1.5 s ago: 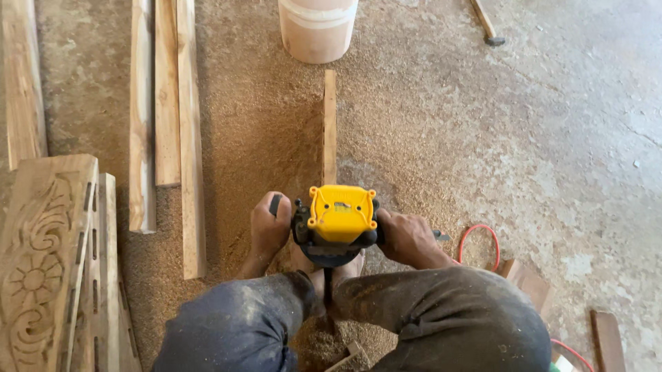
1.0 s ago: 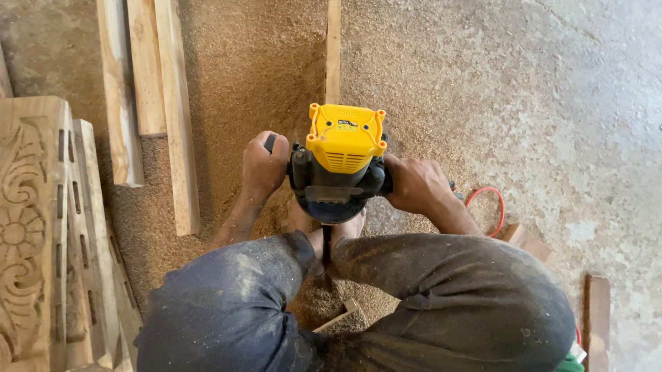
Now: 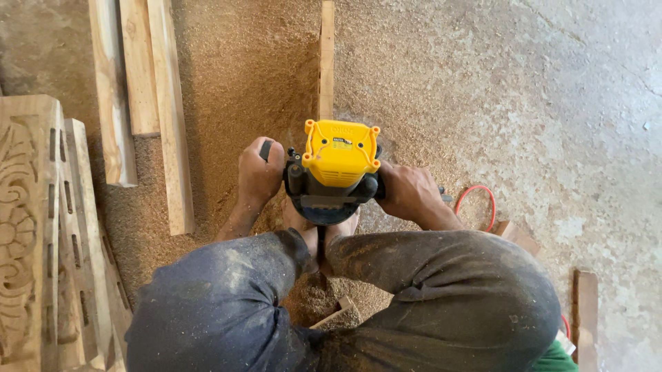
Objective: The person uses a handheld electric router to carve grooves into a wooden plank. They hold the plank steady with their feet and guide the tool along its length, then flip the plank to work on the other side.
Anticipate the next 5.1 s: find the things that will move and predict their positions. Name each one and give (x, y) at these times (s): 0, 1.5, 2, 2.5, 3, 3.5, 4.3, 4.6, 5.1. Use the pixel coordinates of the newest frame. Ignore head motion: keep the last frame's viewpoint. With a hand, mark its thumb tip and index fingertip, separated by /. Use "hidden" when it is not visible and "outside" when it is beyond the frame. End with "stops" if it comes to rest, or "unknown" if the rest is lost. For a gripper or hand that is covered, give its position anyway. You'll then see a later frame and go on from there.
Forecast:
yellow and black electric router: (335, 169) (337, 180) (338, 175) (337, 177) (337, 175) (335, 169) (336, 142) (335, 166) (336, 162)
left hand: (275, 144)/(278, 149) (279, 143)/(280, 147) (279, 140)/(280, 143) (279, 138)/(279, 142) (278, 138)/(279, 142) (277, 135)/(278, 139) (277, 119)/(278, 126) (275, 132)/(276, 136) (277, 129)/(278, 133)
right hand: (374, 186)/(380, 177) (373, 184)/(381, 180) (373, 185)/(380, 176) (373, 183)/(381, 174) (371, 179)/(379, 173) (372, 178)/(379, 170) (372, 168)/(382, 161) (370, 176)/(376, 166) (370, 172)/(375, 161)

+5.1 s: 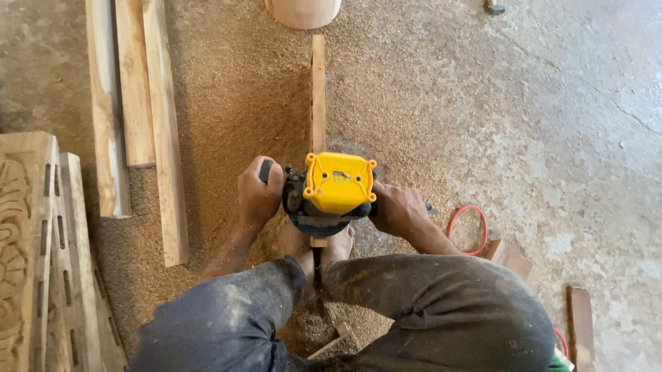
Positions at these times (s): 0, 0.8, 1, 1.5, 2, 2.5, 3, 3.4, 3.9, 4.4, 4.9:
yellow and black electric router: (333, 192) (331, 166) (333, 169) (332, 171) (333, 191) (333, 187) (332, 167) (331, 166) (333, 167) (330, 177) (329, 181)
left hand: (276, 163)/(277, 167) (275, 145)/(275, 152) (276, 145)/(276, 152) (275, 149)/(277, 154) (275, 161)/(276, 164) (276, 156)/(276, 159) (276, 142)/(276, 146) (275, 143)/(275, 149) (276, 144)/(275, 149) (273, 149)/(274, 153) (273, 150)/(274, 153)

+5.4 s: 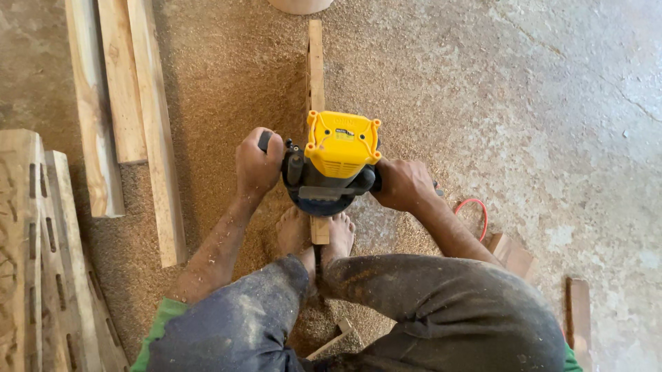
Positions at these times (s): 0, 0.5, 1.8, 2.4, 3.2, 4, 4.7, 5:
yellow and black electric router: (334, 161) (334, 185) (332, 212) (328, 146) (328, 148) (327, 149) (330, 166) (330, 173)
left hand: (274, 136)/(275, 140) (275, 157)/(275, 157) (272, 186)/(273, 187) (268, 130)/(269, 137) (266, 129)/(268, 136) (266, 131)/(267, 137) (267, 142)/(267, 145) (268, 148)/(267, 149)
right hand: (369, 183)/(378, 173) (368, 192)/(374, 181) (371, 211)/(376, 205) (361, 168)/(369, 152) (365, 168)/(370, 153) (367, 167)/(369, 152) (367, 171)/(374, 166) (367, 176)/(374, 170)

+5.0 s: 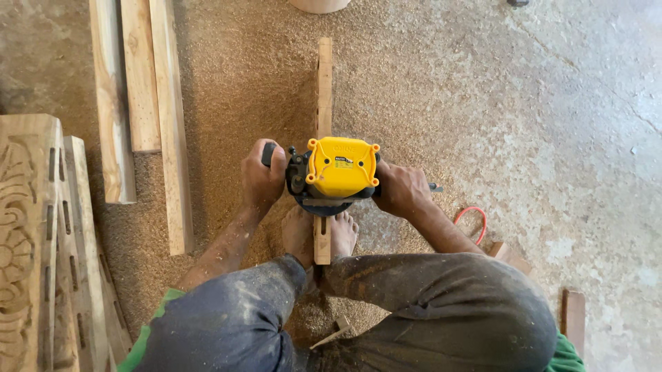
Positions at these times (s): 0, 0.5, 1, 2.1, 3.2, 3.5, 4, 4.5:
yellow and black electric router: (336, 175) (335, 192) (333, 172) (334, 172) (336, 187) (334, 165) (335, 162) (333, 157)
left hand: (279, 148)/(278, 149) (277, 168)/(276, 168) (275, 150)/(275, 155) (274, 151)/(275, 157) (277, 156)/(277, 159) (277, 142)/(278, 147) (277, 139)/(278, 144) (277, 132)/(277, 138)
right hand: (372, 180)/(379, 175) (370, 198)/(377, 189) (366, 194)/(374, 180) (366, 196)/(374, 181) (370, 194)/(376, 185) (370, 188)/(376, 177) (371, 185)/(378, 176) (368, 182)/(378, 172)

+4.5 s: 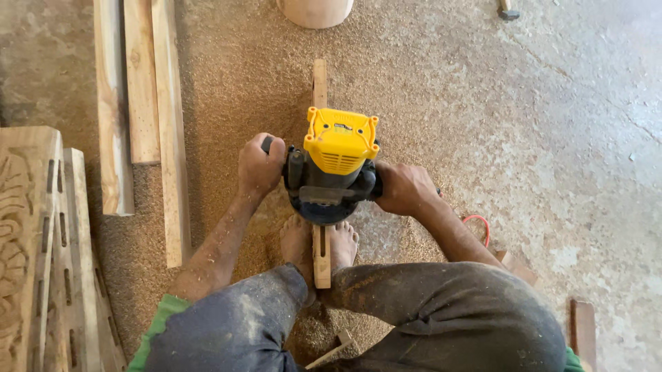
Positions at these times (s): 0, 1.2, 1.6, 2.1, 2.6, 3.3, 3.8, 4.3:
yellow and black electric router: (333, 164) (333, 160) (333, 168) (335, 185) (332, 177) (335, 181) (335, 170) (332, 159)

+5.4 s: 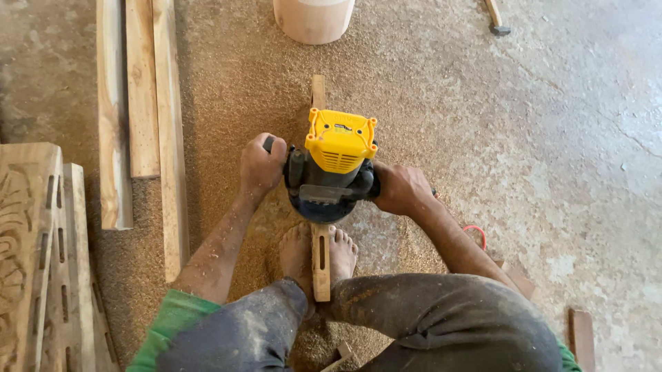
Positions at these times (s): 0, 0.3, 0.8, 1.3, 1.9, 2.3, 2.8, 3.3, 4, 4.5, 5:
yellow and black electric router: (333, 163) (333, 184) (331, 180) (331, 173) (332, 170) (332, 157) (335, 177) (333, 157) (335, 177) (335, 193) (335, 208)
left hand: (279, 141)/(278, 146) (278, 156)/(277, 160) (278, 152)/(278, 156) (278, 147)/(277, 151) (278, 145)/(278, 151) (277, 136)/(277, 144) (278, 151)/(278, 155) (280, 135)/(278, 142) (280, 148)/(279, 151) (280, 164)/(279, 167) (279, 179)/(278, 182)
right hand: (365, 191)/(375, 181) (368, 197)/(373, 186) (367, 193)/(373, 183) (365, 191)/(371, 178) (366, 188)/(373, 179) (366, 186)/(375, 175) (368, 192)/(376, 184) (364, 186)/(374, 173) (370, 191)/(374, 179) (367, 206)/(370, 193) (362, 220)/(366, 207)

